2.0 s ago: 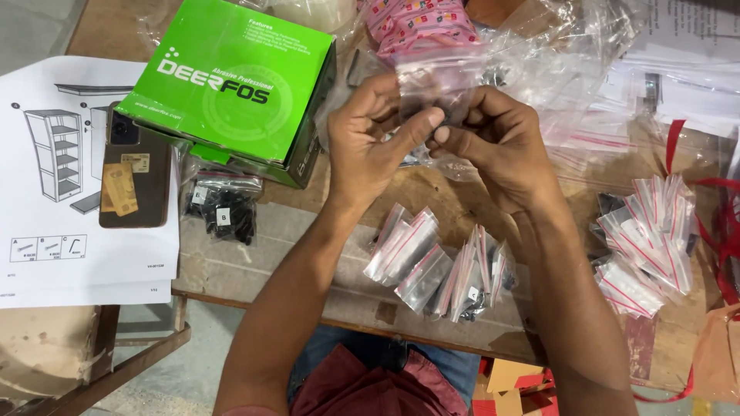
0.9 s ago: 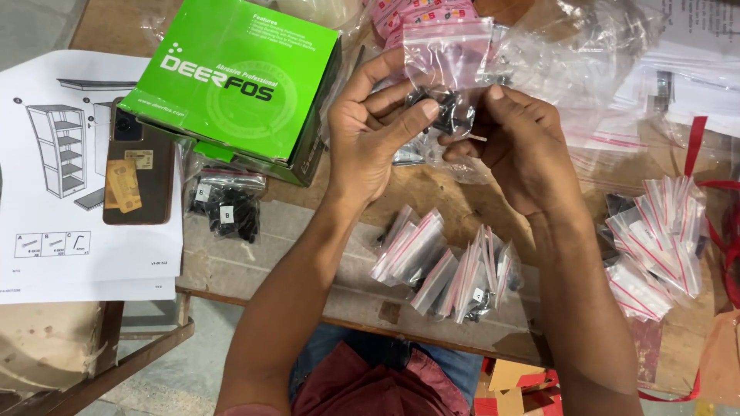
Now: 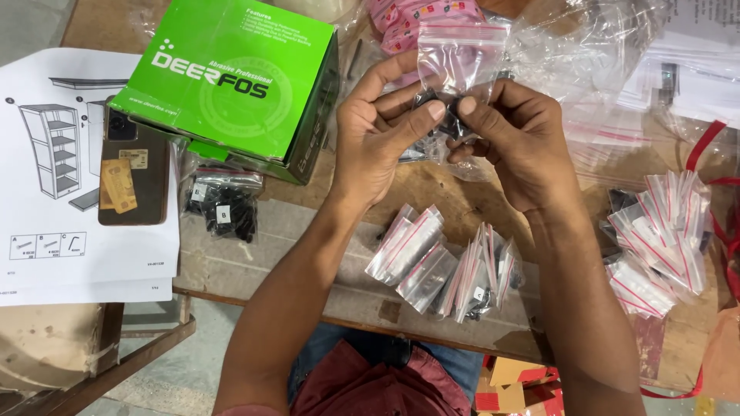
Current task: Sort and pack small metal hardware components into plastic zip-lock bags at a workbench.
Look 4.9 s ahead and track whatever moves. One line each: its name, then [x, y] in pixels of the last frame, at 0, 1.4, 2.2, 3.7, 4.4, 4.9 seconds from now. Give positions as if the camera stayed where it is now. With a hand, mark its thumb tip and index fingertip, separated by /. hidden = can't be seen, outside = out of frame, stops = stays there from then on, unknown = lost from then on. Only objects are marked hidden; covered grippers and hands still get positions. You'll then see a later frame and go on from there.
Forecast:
small zip-lock bag filled with black screws: [456, 81] [468, 97] [452, 106] [453, 121] stops
left hand: [436, 110]/[420, 58] [434, 125]/[424, 50] [433, 104]/[427, 72] [442, 115]/[449, 109] [438, 112]/[444, 114] [451, 119]/[451, 107]
right hand: [472, 103]/[465, 106] [468, 102]/[467, 108] [464, 107]/[470, 94] [469, 120]/[471, 110] [486, 118]/[495, 113] [477, 135]/[492, 134]

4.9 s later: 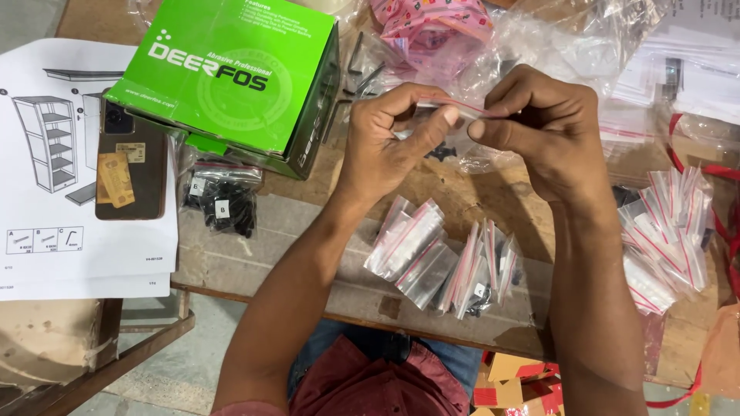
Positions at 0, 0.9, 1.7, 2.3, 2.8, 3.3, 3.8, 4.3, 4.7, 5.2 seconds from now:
small zip-lock bag filled with black screws: [458, 120] [465, 125] [520, 272] [509, 257] stops
large clear plastic bag: [561, 52] [561, 52] [561, 52] [559, 67] [566, 66] [578, 81] [579, 70] [586, 69] [654, 85] [561, 111]
handful of small black screws: hidden [494, 76] [494, 76] [494, 76] [494, 76] [492, 75] [494, 69] [510, 72] [522, 74] [438, 114]
left hand: [451, 115]/[452, 102] [451, 112]/[456, 121] [426, 114]/[438, 97] [489, 144]/[497, 124] [514, 175]/[530, 144] [488, 137]/[491, 104] [486, 124]/[484, 78] [504, 150]/[522, 126] [498, 139]/[495, 90] [410, 82]/[483, 73]
right hand: [477, 131]/[492, 131] [493, 135]/[489, 123] [526, 266]/[532, 256] [536, 111]/[533, 85] [565, 52]/outside [507, 62]/[521, 32] [535, 40]/[531, 17] [557, 45]/outside outside [507, 77]/[479, 38]

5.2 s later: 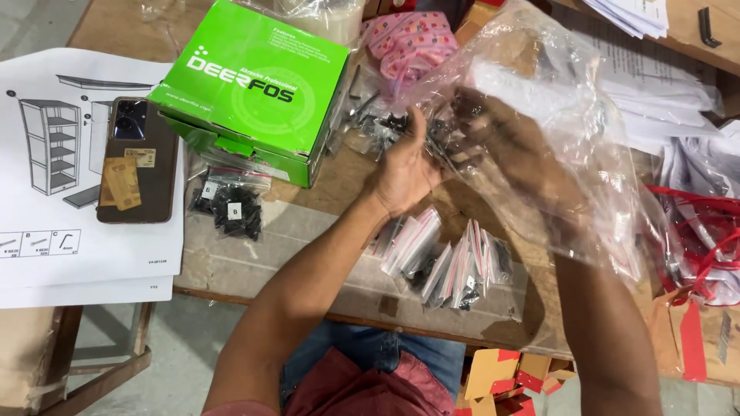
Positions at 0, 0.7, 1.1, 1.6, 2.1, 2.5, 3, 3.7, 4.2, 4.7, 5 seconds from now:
large clear plastic bag: [532, 139] [514, 156] [524, 155] [496, 151] [493, 147] [499, 150] [507, 155] [498, 150] [494, 157] stops
handful of small black screws: [442, 136] [450, 133] [459, 143] [432, 149] [427, 148] [456, 152] [457, 150] [458, 142] [453, 142] [458, 129] [459, 130]
left hand: [413, 114]/[465, 113] [424, 114]/[440, 73] [476, 147]/[478, 93] [432, 108]/[431, 62] [419, 100]/[431, 67] [403, 93]/[413, 64] [404, 95]/[415, 68] [408, 98]/[419, 73] [410, 99]/[421, 75] stops
right hand: [497, 110]/[464, 86] [472, 136]/[450, 104] [493, 134]/[470, 112] [440, 136]/[429, 124] [432, 164]/[420, 138] [464, 169]/[458, 131] [515, 184]/[474, 176] [509, 139]/[499, 111] [484, 147]/[478, 127] [492, 141]/[489, 129] [461, 180]/[461, 156]

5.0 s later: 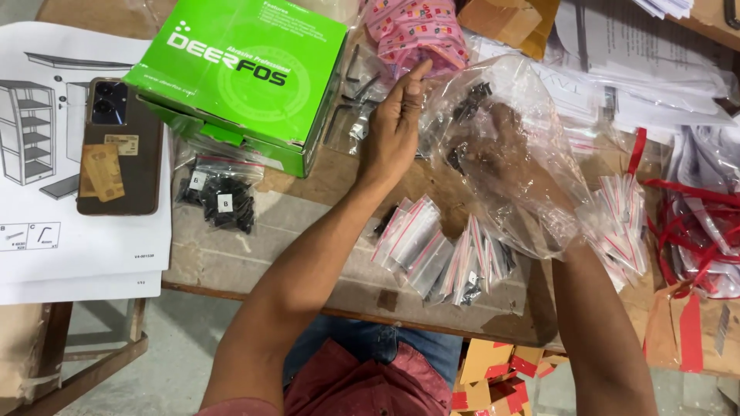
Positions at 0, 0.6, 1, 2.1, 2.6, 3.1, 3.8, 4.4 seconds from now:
large clear plastic bag: [503, 153] [496, 146] [497, 150] [511, 154] [506, 161] [502, 163] [499, 159] [502, 169]
handful of small black screws: [465, 118] [466, 117] [461, 119] [463, 115] [453, 125] [451, 127] [469, 138] [491, 131]
left hand: [416, 86]/[429, 61] [413, 87]/[424, 65] [401, 87]/[415, 59] [423, 95]/[419, 59] [418, 92]/[425, 62] [421, 91]/[428, 65] [426, 100]/[433, 75] [438, 113]/[436, 76]
right hand: [466, 171]/[466, 145] [465, 160]/[456, 139] [478, 159]/[483, 120] [460, 144]/[457, 131] [439, 148]/[447, 97] [445, 145]/[442, 112] [456, 126]/[474, 97] [526, 115]/[496, 114]

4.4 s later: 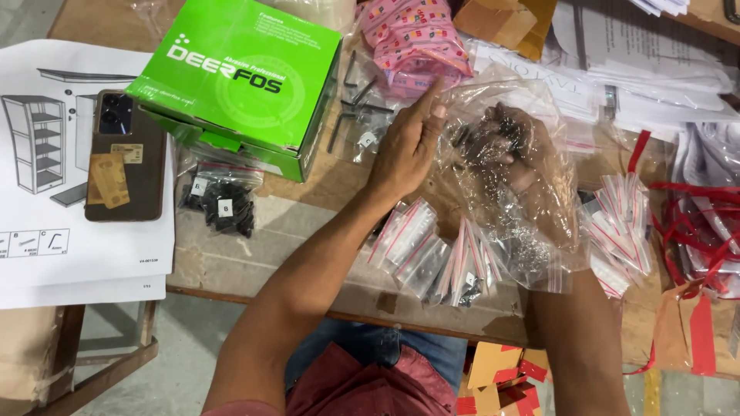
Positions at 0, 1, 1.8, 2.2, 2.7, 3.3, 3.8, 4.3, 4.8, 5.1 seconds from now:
large clear plastic bag: [509, 171] [506, 155] [489, 162] stops
handful of small black screws: [495, 134] [610, 171] [488, 145] [486, 151] [494, 153] [499, 150] [486, 154] [479, 160] [484, 156] [484, 155]
small empty zip-lock bag: hidden hidden hidden hidden hidden [455, 82] [455, 107] [451, 121] [455, 116] [467, 137]
left hand: [441, 118]/[438, 81] [472, 179]/[481, 153] [410, 93]/[422, 83] [400, 64]/[401, 64] [439, 75]/[446, 64] [458, 55]/[465, 51] [445, 83]/[442, 81] [440, 101]/[437, 87] [468, 125]/[477, 109] [482, 146]/[472, 123]
right hand: [530, 117]/[499, 117] [628, 133]/[605, 161] [481, 121]/[469, 125] [483, 126]/[469, 131] [491, 124]/[476, 131] [500, 118]/[484, 133] [480, 128]/[471, 127] [469, 135]/[460, 139] [477, 127]/[474, 139] [483, 123]/[475, 137]

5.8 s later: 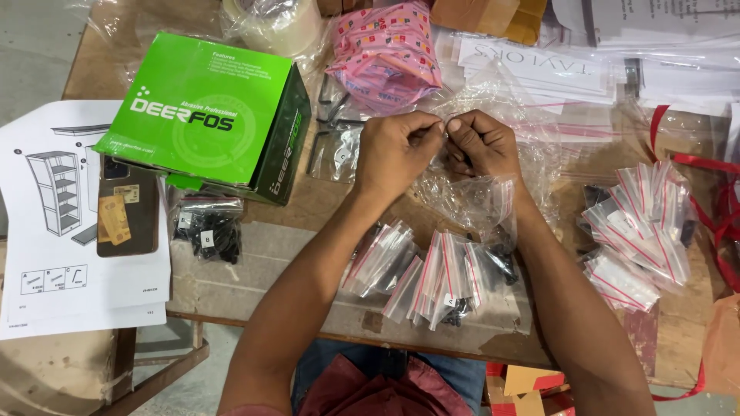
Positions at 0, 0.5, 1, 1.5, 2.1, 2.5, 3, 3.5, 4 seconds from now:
small empty zip-lock bag: [439, 132] [438, 125] [440, 129] [446, 130] [451, 140] [450, 141] [453, 139] [451, 137] [440, 147]
left hand: [439, 129]/[440, 121] [436, 128]/[437, 107] [442, 133]/[440, 122] [439, 146]/[451, 105] [451, 163]/[455, 109] [442, 166]/[454, 101] [442, 158]/[452, 112] [465, 152]/[447, 114] [459, 161]/[438, 126]
right hand: [455, 123]/[449, 135] [448, 129]/[439, 130] [450, 129]/[443, 134] [459, 128]/[452, 136] [463, 130]/[459, 141] [461, 134]/[456, 143] [463, 134]/[462, 129] [516, 101]/[493, 128] [498, 113]/[484, 121]

